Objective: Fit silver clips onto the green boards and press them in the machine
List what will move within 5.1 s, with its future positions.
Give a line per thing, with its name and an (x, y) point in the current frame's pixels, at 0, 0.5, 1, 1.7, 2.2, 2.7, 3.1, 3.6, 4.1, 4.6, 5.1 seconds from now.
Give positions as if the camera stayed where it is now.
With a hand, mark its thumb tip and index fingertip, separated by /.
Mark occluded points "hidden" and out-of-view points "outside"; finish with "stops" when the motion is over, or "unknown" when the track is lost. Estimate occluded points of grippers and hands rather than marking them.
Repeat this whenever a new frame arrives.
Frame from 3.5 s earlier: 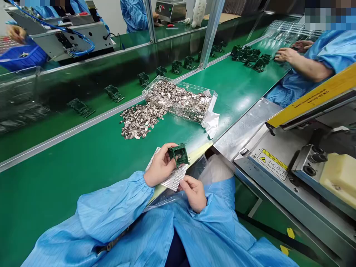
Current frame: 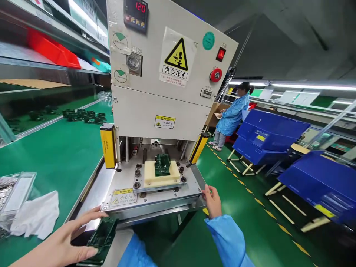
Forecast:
green plastic board: (102, 239) (85, 249) hidden hidden hidden hidden hidden hidden hidden hidden hidden
left hand: (89, 250)/(104, 216) outside/(87, 230) unknown

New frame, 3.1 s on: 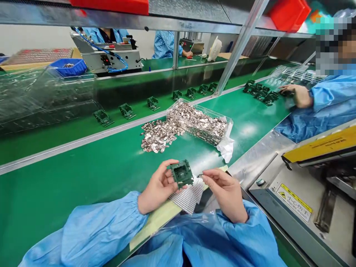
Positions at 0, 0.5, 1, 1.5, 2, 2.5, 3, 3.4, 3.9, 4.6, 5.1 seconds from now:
green plastic board: (182, 174) (189, 182) (188, 183) (188, 187) (196, 193) (201, 178) (199, 177) (200, 179) (202, 181) (218, 195) outside
left hand: (182, 185)/(176, 164) (189, 191)/(189, 174) (186, 189)/(186, 176) (187, 189)/(185, 178) (195, 195)/(189, 181) (202, 180)/(195, 169) (200, 179)/(194, 167) (198, 182)/(197, 170) (199, 184)/(200, 173) (212, 195)/(210, 182) (326, 254)/(330, 220)
right hand: (203, 176)/(202, 173) (193, 185)/(198, 178) (192, 185)/(196, 181) (191, 187)/(200, 190) (211, 199)/(211, 200) (199, 202)/(192, 210) (204, 202)/(203, 206) (208, 187)/(204, 188) (202, 181)/(202, 188) (213, 192)/(220, 188) outside

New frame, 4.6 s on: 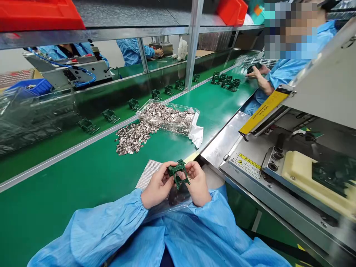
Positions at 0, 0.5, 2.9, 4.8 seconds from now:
green plastic board: (331, 177) (331, 177) (52, 150) (67, 137)
green plastic board: (179, 173) (287, 210) hidden hidden
left hand: (177, 176)/(177, 165) (249, 192)/(255, 168) (60, 147)/(41, 148) (90, 168)/(77, 162)
right hand: (177, 173)/(186, 169) (303, 232)/(303, 193) (167, 140)/(166, 137) (149, 148)/(156, 149)

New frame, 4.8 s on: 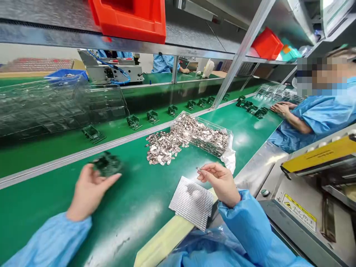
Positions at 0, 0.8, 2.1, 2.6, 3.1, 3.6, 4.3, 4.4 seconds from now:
green plastic board: (107, 165) (188, 189) (186, 196) (195, 205) (194, 184) (197, 188) (205, 192) (205, 192)
left hand: (131, 177)/(116, 166) (197, 200)/(193, 178) (193, 199)/(190, 187) (211, 211)/(206, 197) (215, 192)/(202, 179) (213, 191)/(203, 180) (210, 196)/(208, 184) (210, 196)/(209, 185)
right hand: (202, 171)/(202, 171) (205, 195)/(203, 190) (196, 198)/(206, 198) (221, 212)/(223, 209) (210, 214)/(204, 225) (211, 216)/(213, 224) (213, 194)/(212, 198) (213, 194)/(214, 199)

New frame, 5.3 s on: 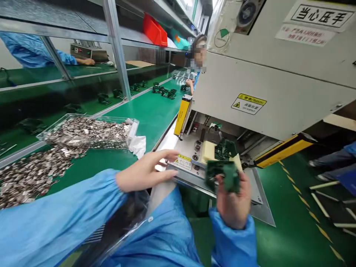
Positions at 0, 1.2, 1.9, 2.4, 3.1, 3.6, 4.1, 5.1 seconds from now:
green plastic board: (225, 151) (166, 180) (163, 178) outside outside stops
green plastic board: (222, 177) (224, 150) stops
left hand: (175, 174)/(182, 156) (164, 190)/(171, 170) (151, 193)/(166, 168) outside unknown
right hand: (227, 188)/(235, 170) (268, 199)/(270, 195) unknown

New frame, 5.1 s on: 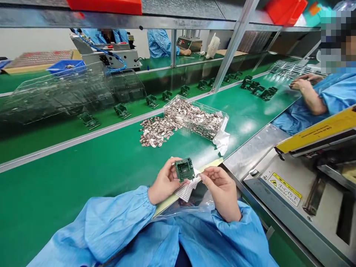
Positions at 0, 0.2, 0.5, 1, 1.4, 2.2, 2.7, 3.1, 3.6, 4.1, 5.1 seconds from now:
green plastic board: (185, 170) (186, 171) (186, 170) (184, 170) (183, 172) (203, 182) (198, 164) (198, 162) (196, 164) (200, 168) (200, 168)
left hand: (189, 184)/(181, 162) (189, 184)/(184, 163) (187, 181)/(185, 164) (184, 175)/(182, 166) (185, 175)/(183, 167) (202, 183)/(197, 170) (198, 167)/(190, 158) (199, 165)/(191, 157) (195, 169)/(194, 159) (194, 171)/(197, 162) (193, 172)/(197, 162)
right hand: (200, 174)/(203, 171) (196, 175)/(201, 171) (190, 174)/(194, 172) (189, 174)/(192, 174) (186, 176)/(194, 176) (211, 185)/(210, 187) (194, 187)/(190, 194) (191, 193)/(191, 203) (206, 175)/(203, 175) (200, 170)/(198, 174) (199, 169)/(200, 172)

